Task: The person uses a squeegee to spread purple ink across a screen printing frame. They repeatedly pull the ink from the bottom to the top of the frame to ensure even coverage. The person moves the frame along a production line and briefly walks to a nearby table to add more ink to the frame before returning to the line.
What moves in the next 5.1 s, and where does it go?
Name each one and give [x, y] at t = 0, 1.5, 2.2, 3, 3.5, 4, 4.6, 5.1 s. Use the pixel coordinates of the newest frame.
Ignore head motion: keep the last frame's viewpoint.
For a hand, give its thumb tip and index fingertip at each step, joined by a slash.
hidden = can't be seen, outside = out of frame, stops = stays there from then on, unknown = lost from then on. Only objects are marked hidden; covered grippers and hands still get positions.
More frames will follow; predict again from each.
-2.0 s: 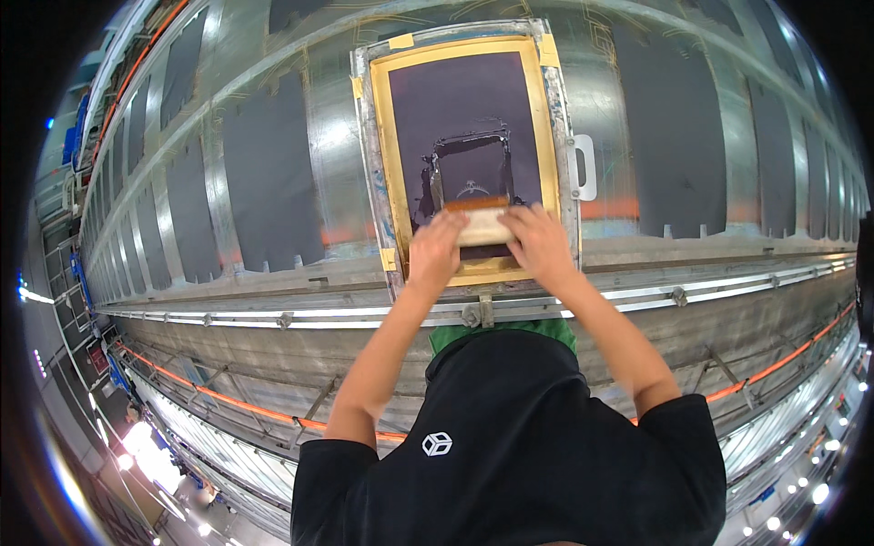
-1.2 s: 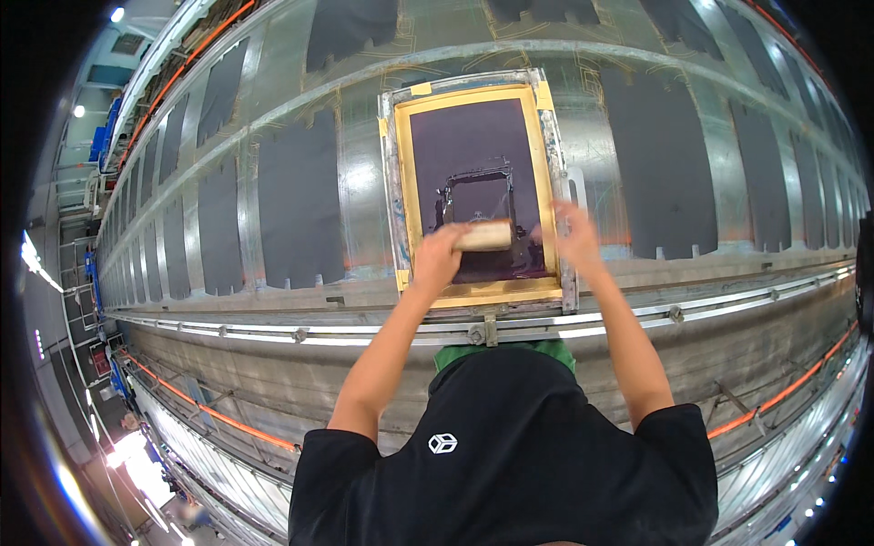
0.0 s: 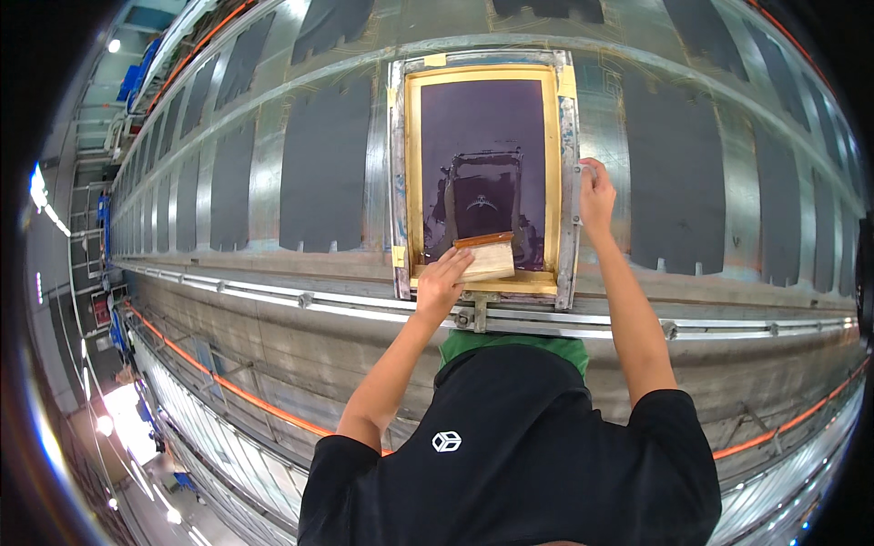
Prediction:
wooden squeegee: [485, 257] [489, 218] [485, 255] [329, 259] [323, 183] [325, 199] [337, 245] [316, 251]
screen printing frame: [482, 175] [484, 174] [485, 177] [345, 183] [332, 186] [332, 186] [332, 186] [320, 184]
left hand: [458, 279]/[471, 255] [460, 223]/[475, 211] [451, 269]/[470, 249] [312, 278]/[317, 258] [311, 195]/[317, 181] [310, 208]/[316, 194] [318, 256]/[326, 240] [303, 267]/[305, 249]
right hand: [586, 169]/[582, 160] [513, 236]/[511, 216] [592, 145]/[591, 143] [405, 162]/[412, 159] [336, 193]/[337, 173] [343, 211]/[334, 191] [394, 188]/[409, 167] [387, 151]/[393, 149]

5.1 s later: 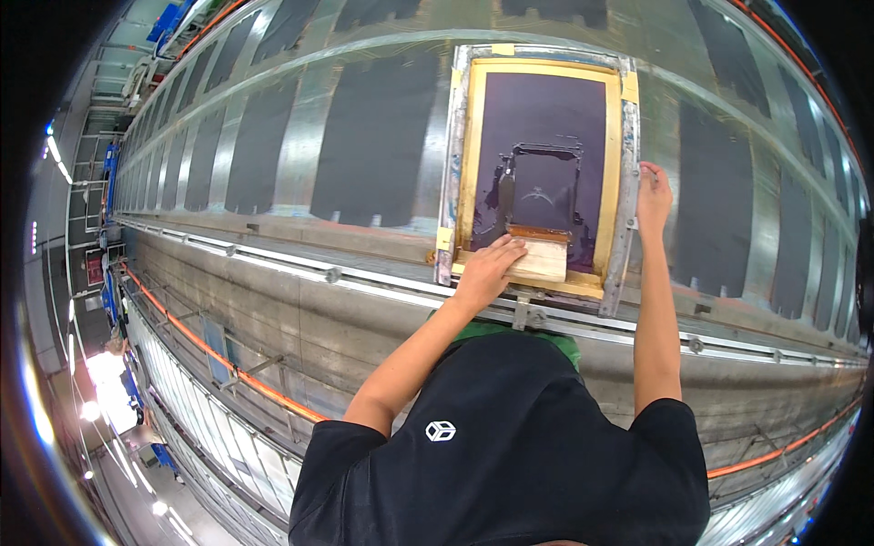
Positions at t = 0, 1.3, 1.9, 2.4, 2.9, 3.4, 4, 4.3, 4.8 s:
wooden squeegee: [538, 255] [374, 159] [376, 157] [374, 218] [343, 220] [264, 215] [259, 177] [261, 183] [263, 152]
screen printing frame: [541, 172] [380, 159] [380, 159] [380, 159] [351, 152] [272, 162] stops
left hand: [505, 272]/[524, 250] [356, 172]/[365, 158] [355, 164]/[366, 153] [351, 227]/[363, 211] [325, 239]/[329, 216] [254, 232]/[254, 213] [249, 187]/[251, 175] [251, 192]/[255, 180] [254, 162]/[258, 151]
right hand: [642, 170]/[640, 168] [389, 181]/[388, 158] [398, 172]/[391, 154] [452, 171]/[466, 156] [424, 120]/[432, 119] [308, 143]/[316, 143] [269, 171]/[271, 150] [269, 196]/[265, 180] [272, 161]/[268, 150]

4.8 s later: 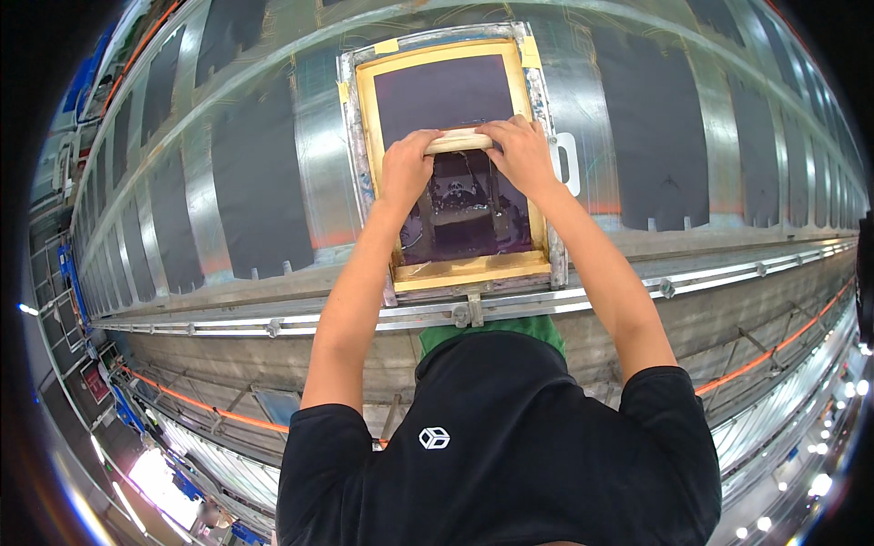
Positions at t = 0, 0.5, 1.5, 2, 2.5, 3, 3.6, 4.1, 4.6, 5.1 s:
wooden squeegee: [457, 141] [466, 230] [294, 265] [288, 267] [278, 243] [273, 212] [291, 262] [225, 277] [203, 294] [179, 241]
screen printing frame: [452, 157] [452, 157] [270, 197] [267, 202] [267, 202] [267, 202] [279, 199] [209, 223] [195, 231] [181, 238]
left hand: [426, 159]/[440, 138] [433, 249]/[449, 225] [283, 290]/[281, 269] [271, 281]/[274, 266] [263, 254]/[266, 239] [257, 225]/[262, 212] [278, 277]/[280, 258] [222, 295]/[215, 279] [199, 308]/[196, 295] [177, 251]/[176, 240]
right hand: [492, 154]/[481, 135] [545, 176]/[557, 151] [343, 159]/[347, 156] [334, 172]/[342, 157] [297, 255]/[289, 237] [294, 222]/[284, 206] [353, 153]/[360, 144] [247, 183]/[253, 178] [215, 207]/[221, 203] [189, 251]/[182, 230]

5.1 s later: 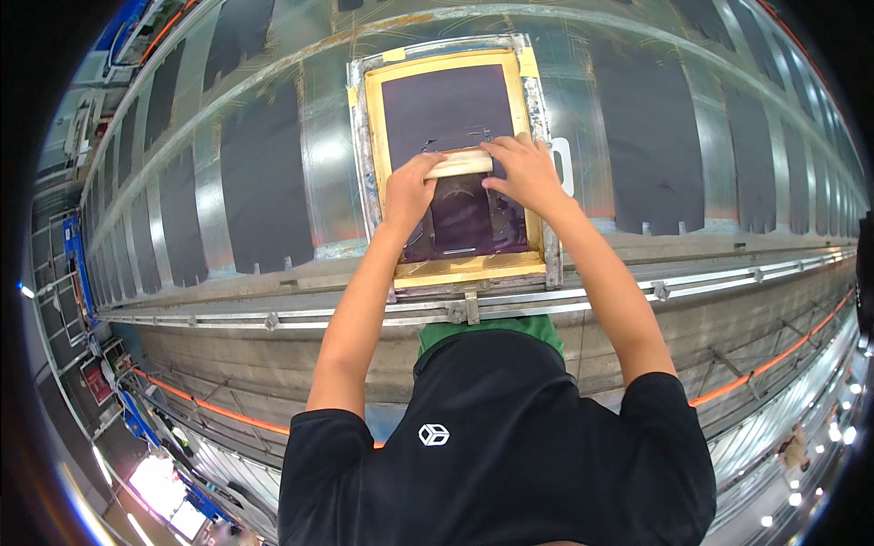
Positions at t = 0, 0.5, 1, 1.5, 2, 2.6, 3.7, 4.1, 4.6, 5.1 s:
wooden squeegee: [457, 164] [464, 198] [470, 244] [470, 247] [311, 264] [295, 273] [286, 228] [292, 262] [266, 271] [213, 280]
screen printing frame: [453, 161] [453, 161] [453, 161] [452, 163] [290, 192] [286, 200] [286, 200] [286, 200] [256, 205] [202, 228]
left hand: [432, 181]/[444, 161] [432, 208]/[446, 191] [440, 250]/[453, 233] [440, 269]/[455, 245] [302, 288]/[302, 265] [281, 289]/[283, 271] [270, 242]/[275, 226] [277, 276]/[280, 260] [259, 290]/[256, 272] [210, 298]/[206, 282]
right hand: [491, 183]/[489, 145] [495, 206]/[485, 184] [498, 253]/[493, 229] [560, 123]/[559, 118] [366, 156]/[370, 153] [347, 172]/[354, 161] [303, 237]/[296, 222] [348, 185]/[358, 162] [297, 166]/[301, 162] [228, 206]/[232, 202]

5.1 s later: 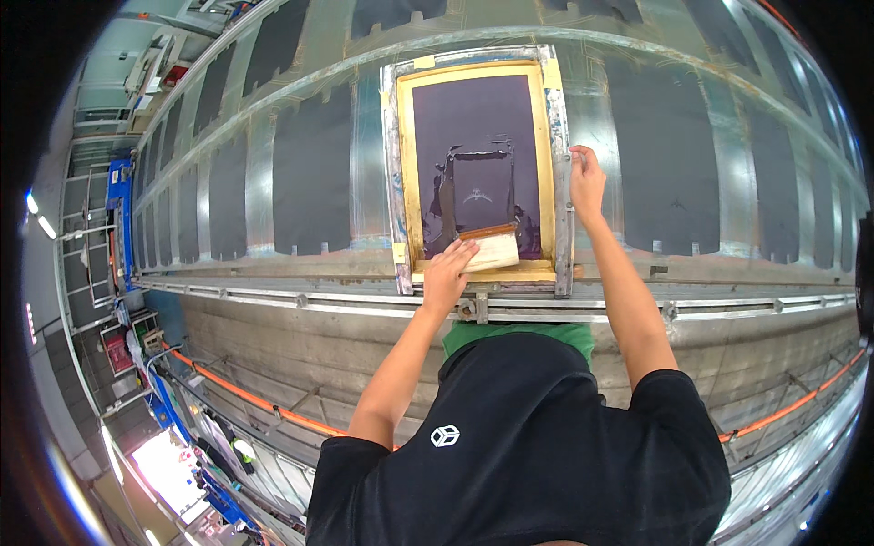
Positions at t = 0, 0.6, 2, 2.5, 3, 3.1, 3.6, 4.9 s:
wooden squeegee: [489, 248] [482, 187] [483, 245] [414, 252] [326, 261] [328, 271] [314, 192] [328, 251]
screen printing frame: [475, 168] [478, 169] [479, 172] [402, 174] [318, 189] [320, 190] [320, 190] [337, 188]
left hand: [463, 274]/[476, 248] [457, 204]/[468, 185] [456, 261]/[471, 239] [392, 276]/[398, 252] [314, 281]/[315, 261] [314, 289]/[316, 270] [304, 206]/[307, 191] [311, 266]/[317, 249]
right hand: [576, 153]/[573, 150] [514, 192]/[521, 156] [572, 159]/[579, 149] [499, 139]/[499, 137] [385, 164]/[389, 163] [386, 164]/[391, 163] [327, 202]/[326, 183] [391, 166]/[399, 158]

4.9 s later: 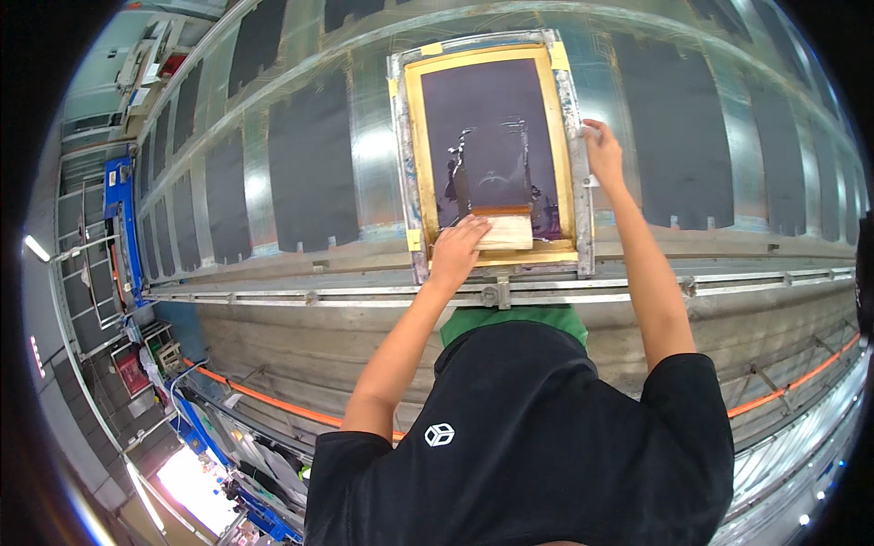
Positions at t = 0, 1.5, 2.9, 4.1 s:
wooden squeegee: [503, 229] [326, 202] [341, 247] [253, 271]
screen printing frame: [489, 153] [321, 186] [335, 186] [242, 216]
left hand: [472, 250]/[487, 228] [312, 217]/[314, 202] [325, 263]/[328, 245] [246, 280]/[245, 268]
right hand: [582, 132]/[586, 124] [338, 190]/[346, 161] [400, 150]/[407, 144] [274, 193]/[281, 185]

